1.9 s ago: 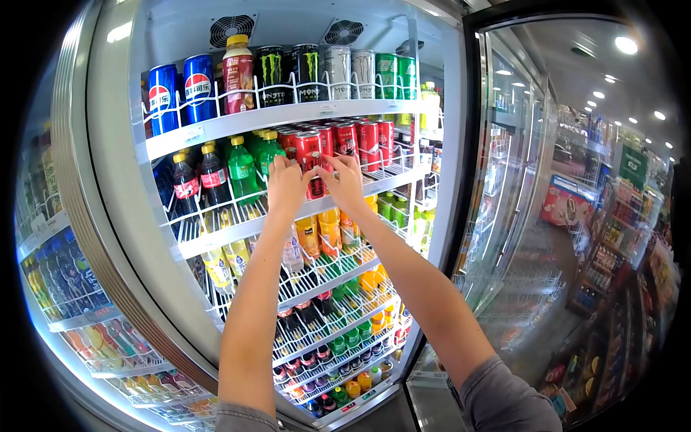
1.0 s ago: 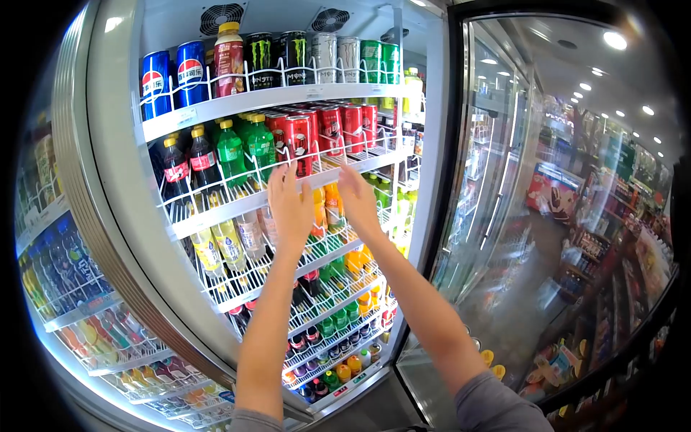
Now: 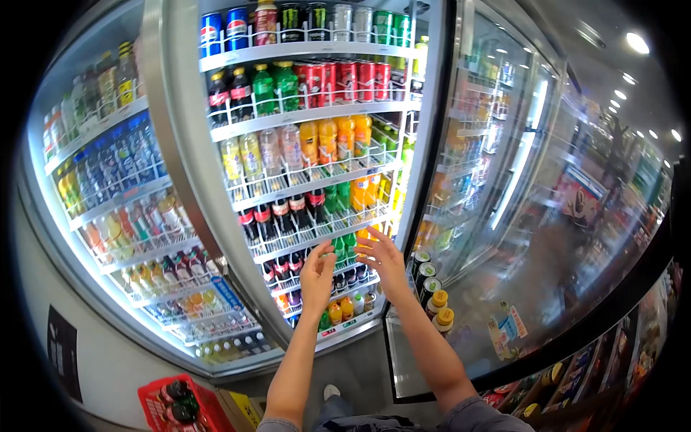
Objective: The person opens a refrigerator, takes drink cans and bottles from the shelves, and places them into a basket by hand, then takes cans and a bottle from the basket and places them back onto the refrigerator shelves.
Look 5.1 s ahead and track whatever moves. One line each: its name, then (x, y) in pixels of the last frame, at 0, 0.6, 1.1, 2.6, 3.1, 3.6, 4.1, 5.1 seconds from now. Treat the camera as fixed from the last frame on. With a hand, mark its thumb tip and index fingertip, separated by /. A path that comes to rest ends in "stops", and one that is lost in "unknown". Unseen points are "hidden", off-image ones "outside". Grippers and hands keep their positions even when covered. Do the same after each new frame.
glass refrigerator door: (518, 205) (518, 205) (518, 205) (518, 205) (518, 205) (518, 205) (518, 205) (318, 181)
red Coca-Cola can: hidden outside outside outside outside outside (163, 407) (225, 301)
left hand: (332, 256)/(329, 243) (220, 330)/(213, 316) (166, 368)/(161, 358) outside outside outside (168, 416)/(161, 410) (230, 314)/(216, 300)
right hand: (375, 243)/(369, 229) (248, 301)/(240, 291) (175, 337)/(170, 324) outside outside outside (172, 412)/(163, 399) (245, 269)/(250, 270)

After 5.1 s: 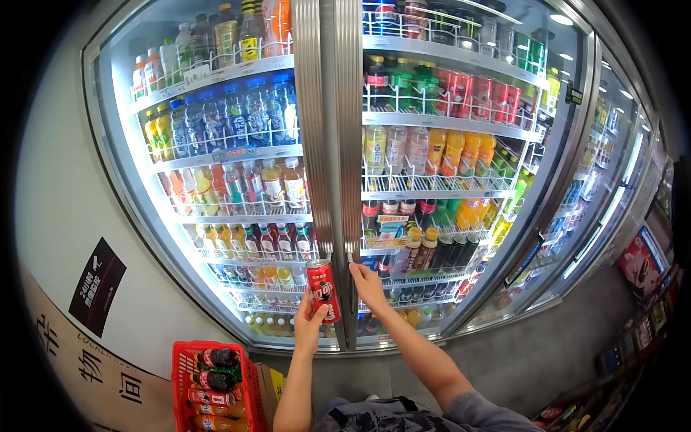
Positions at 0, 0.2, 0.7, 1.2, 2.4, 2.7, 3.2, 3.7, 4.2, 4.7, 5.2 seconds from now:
glass refrigerator door: (453, 194) (445, 196) (448, 198) (436, 208) (486, 266) (501, 304) (561, 308) (621, 215) stops
red Coca-Cola can: (323, 291) (320, 294) (304, 311) (272, 332) (358, 393) (408, 428) outside (515, 419) (508, 303) (506, 231) (521, 220)
left hand: (327, 306)/(312, 288) (323, 310)/(308, 292) (309, 327)/(297, 304) (279, 350)/(269, 328) (355, 402)/(345, 372) outside/(394, 407) outside/(479, 424) outside/(505, 402) (496, 323)/(488, 289) (497, 249)/(491, 223) (514, 234)/(512, 210)
right hand: (354, 264)/(355, 265) (348, 252)/(339, 271) (349, 255)/(343, 273) (351, 255)/(346, 270) (410, 375)/(408, 392) (457, 413)/(449, 426) (530, 431)/(525, 431) outside/(550, 430) (525, 306)/(529, 284) (510, 247)/(522, 228) (523, 233)/(532, 223)

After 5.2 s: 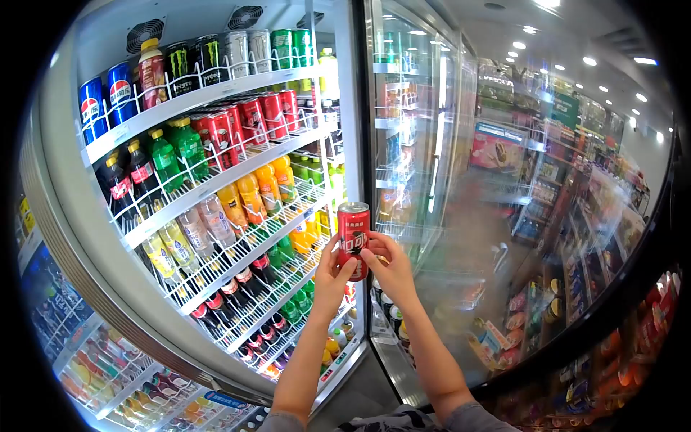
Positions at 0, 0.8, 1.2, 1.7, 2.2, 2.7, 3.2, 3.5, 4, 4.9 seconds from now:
red Coca-Cola can: (353, 241) (294, 137) (270, 99) (276, 106) (270, 119) stops
left hand: (354, 260)/(337, 235) (293, 155)/(277, 135) (269, 117)/(258, 99) (272, 121)/(261, 107) (271, 125)/(260, 129) (265, 126)/(252, 113) (279, 189)/(265, 166) (292, 250)/(280, 232) (322, 296)/(313, 278) outside
right hand: (364, 253)/(367, 234) (303, 147)/(307, 131) (278, 111)/(283, 92) (279, 117)/(288, 100) (275, 122)/(279, 113) (275, 126)/(279, 118) (294, 178)/(294, 169) (309, 235)/(301, 231) (359, 275)/(343, 276) (309, 418)/(290, 424)

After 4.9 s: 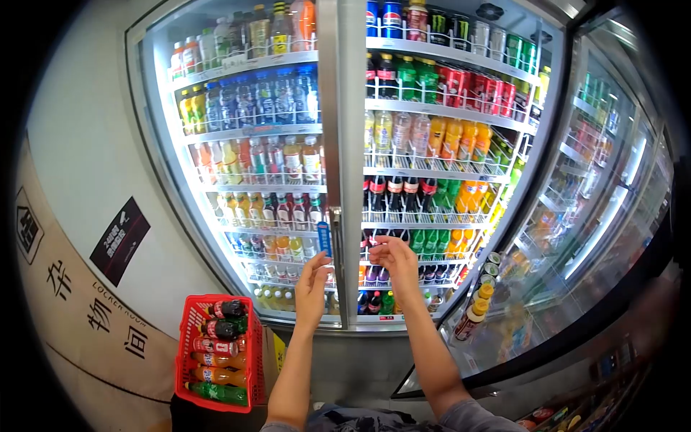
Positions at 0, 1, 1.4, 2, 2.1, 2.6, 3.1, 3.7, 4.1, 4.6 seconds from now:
red Coca-Cola can: (216, 347) (216, 347) (216, 347) (216, 347) (214, 345) (216, 346) (209, 351) (195, 338) (219, 313) (279, 277)
left hand: (323, 269)/(323, 254) (195, 309)/(197, 302) (173, 333)/(171, 328) (209, 356)/(206, 357) (208, 354)/(206, 356) (210, 345)/(205, 348) (206, 353)/(199, 355) (188, 341)/(178, 337) (208, 317)/(206, 311) (272, 276)/(267, 266)
right hand: (394, 241)/(377, 239) (220, 275)/(214, 280) (185, 295)/(182, 301) (198, 331)/(196, 329) (198, 335)/(195, 332) (204, 344)/(199, 335) (196, 344)/(190, 334) (193, 334)/(189, 330) (216, 312)/(214, 305) (282, 275)/(282, 265)

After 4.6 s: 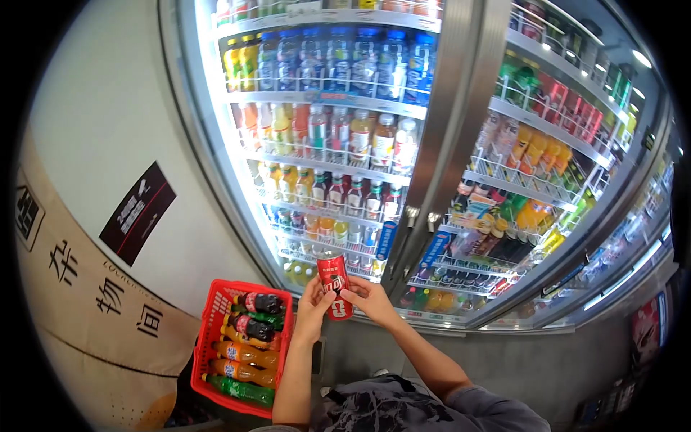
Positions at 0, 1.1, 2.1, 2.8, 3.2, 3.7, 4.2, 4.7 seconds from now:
glass refrigerator door: (518, 205) (534, 191) (517, 201) (543, 239) (565, 277) (569, 346) (603, 374) (632, 326)
red Coca-Cola can: (335, 286) (416, 258) (338, 282) (397, 342) (428, 423) outside outside (553, 400)
left hand: (333, 292)/(324, 275) (386, 272)/(380, 255) (343, 294)/(341, 277) (382, 325)/(384, 302) (402, 377)/(406, 352) (439, 430)/(446, 406) outside/(498, 411) (526, 385)/(533, 361)
right hand: (344, 292)/(343, 276) (427, 222)/(423, 237) (430, 234)/(420, 249) (437, 288)/(429, 303) (452, 335)/(442, 350) (491, 402)/(479, 408) outside (575, 404)/(591, 395)

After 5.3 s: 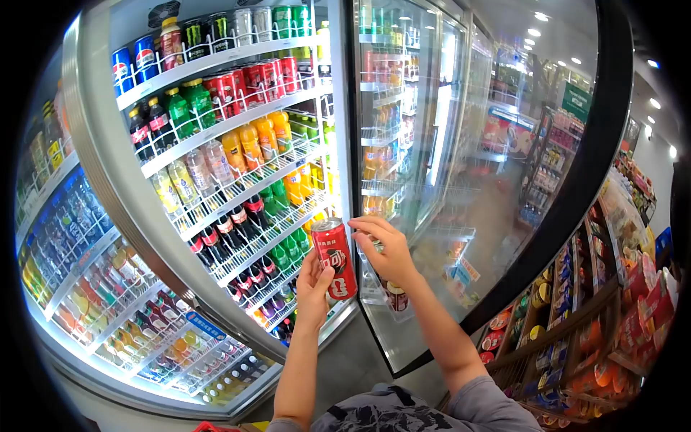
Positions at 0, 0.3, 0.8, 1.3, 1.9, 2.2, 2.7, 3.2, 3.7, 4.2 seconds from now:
red Coca-Cola can: (334, 259) (349, 241) (349, 199) (316, 144) (304, 84) (301, 62) (296, 67) (290, 77) stops
left hand: (331, 269)/(321, 247) (348, 247)/(338, 229) (350, 198)/(343, 184) (310, 140)/(305, 130) (297, 86)/(289, 72) (292, 71)/(286, 56) (287, 75)/(281, 62) (284, 76)/(278, 67) (282, 79)/(278, 69) (287, 81)/(284, 72)
right hand: (362, 236)/(354, 222) (377, 223)/(371, 209) (362, 192)/(364, 171) (318, 134)/(325, 125) (303, 87)/(310, 71) (298, 70)/(307, 55) (292, 74)/(299, 61) (290, 74)/(294, 65) (288, 76)/(293, 69) (293, 81)/(297, 70)

